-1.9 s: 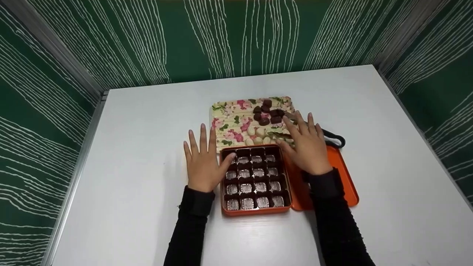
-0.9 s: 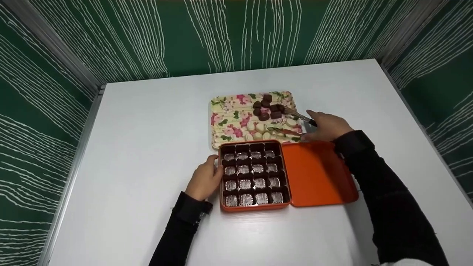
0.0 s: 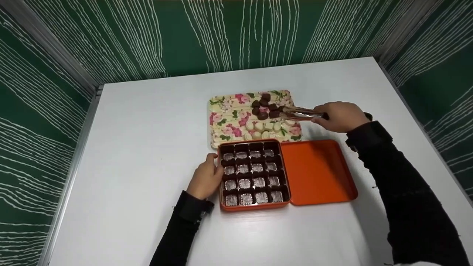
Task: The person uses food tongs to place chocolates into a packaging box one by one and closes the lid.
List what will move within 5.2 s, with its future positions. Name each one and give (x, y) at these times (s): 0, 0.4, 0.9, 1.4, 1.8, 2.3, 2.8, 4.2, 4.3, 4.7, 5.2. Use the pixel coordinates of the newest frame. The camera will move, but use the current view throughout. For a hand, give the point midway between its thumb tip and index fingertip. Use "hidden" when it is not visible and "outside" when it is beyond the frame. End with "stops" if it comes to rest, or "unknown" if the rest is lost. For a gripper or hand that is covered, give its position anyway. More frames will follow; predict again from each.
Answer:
metal food tongs with black handle: (322, 115) (330, 118) (324, 117) (326, 114) (309, 112) (265, 134) (255, 138) (250, 130) (256, 127) (303, 115) (312, 125)
white chocolate piece: (290, 122) (290, 122) (289, 121) (288, 120) (263, 118) (228, 149) (226, 153) (228, 156) stops
right hand: (323, 117) (335, 122) (330, 121) (327, 119) (309, 116) (272, 140) (262, 137) (260, 130) (267, 129) (308, 120) (318, 129)

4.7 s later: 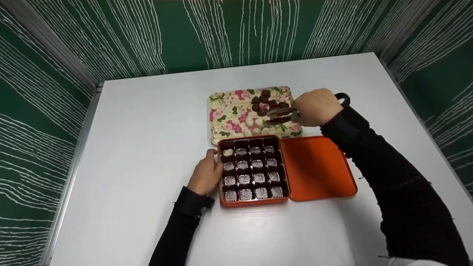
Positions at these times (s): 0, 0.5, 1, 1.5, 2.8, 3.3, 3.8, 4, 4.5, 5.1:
metal food tongs with black handle: (303, 110) (312, 120) (311, 113) (308, 112) (270, 129) (257, 131) (254, 132) (255, 130) (283, 106) (301, 111)
white chocolate piece: (277, 122) (277, 122) (277, 117) (277, 116) (241, 144) (239, 149) stops
right hand: (308, 116) (318, 125) (319, 116) (318, 112) (279, 127) (262, 131) (259, 134) (260, 131) (288, 113) (309, 114)

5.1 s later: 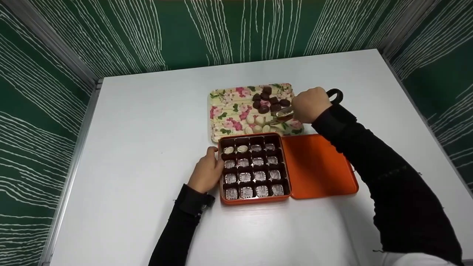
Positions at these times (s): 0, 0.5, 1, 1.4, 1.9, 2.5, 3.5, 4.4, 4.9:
metal food tongs with black handle: (303, 109) (301, 109) (302, 103) (290, 118) (287, 126) (277, 129) (275, 125) (299, 112) (298, 114)
white chocolate piece: (270, 119) (269, 119) (264, 114) (253, 135) (255, 143) (254, 145) stops
right hand: (311, 112) (309, 113) (309, 109) (298, 123) (295, 128) (280, 128) (279, 125) (306, 115) (305, 116)

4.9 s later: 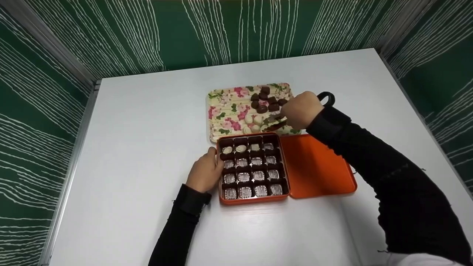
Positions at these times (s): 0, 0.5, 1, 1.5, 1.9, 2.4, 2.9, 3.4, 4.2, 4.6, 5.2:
metal food tongs with black handle: (296, 113) (289, 110) (294, 112) (294, 108) (299, 108) (308, 104) (297, 119) (283, 124) (283, 121) (293, 115) (293, 110)
white chocolate piece: (264, 128) (264, 128) (267, 125) (268, 124) (271, 124) (271, 120) (269, 140) (267, 143) stops
right hand: (303, 115) (297, 109) (301, 110) (303, 106) (309, 108) (318, 106) (306, 120) (292, 128) (289, 124) (300, 117) (297, 112)

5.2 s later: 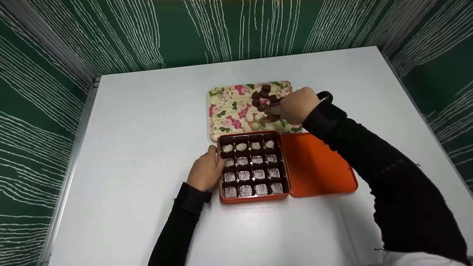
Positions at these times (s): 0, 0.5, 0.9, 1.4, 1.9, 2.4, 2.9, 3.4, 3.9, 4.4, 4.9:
white chocolate piece: (259, 117) (260, 116) (261, 115) (259, 115) (258, 117) (258, 117) (258, 117) (258, 117) (266, 118) stops

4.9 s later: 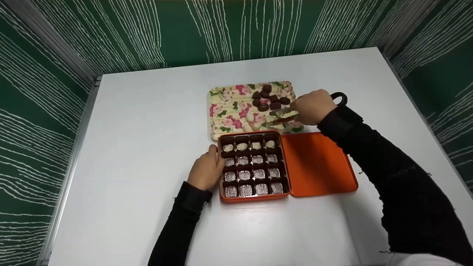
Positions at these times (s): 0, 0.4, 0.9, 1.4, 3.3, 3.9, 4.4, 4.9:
metal food tongs with black handle: (304, 110) (300, 109) (304, 105) (278, 124) hidden hidden (252, 133) (284, 99)
white chocolate piece: (269, 119) (268, 119) (267, 115) (240, 141) hidden hidden (230, 162) (230, 162)
right hand: (305, 113) (303, 113) (308, 110) (281, 130) unknown

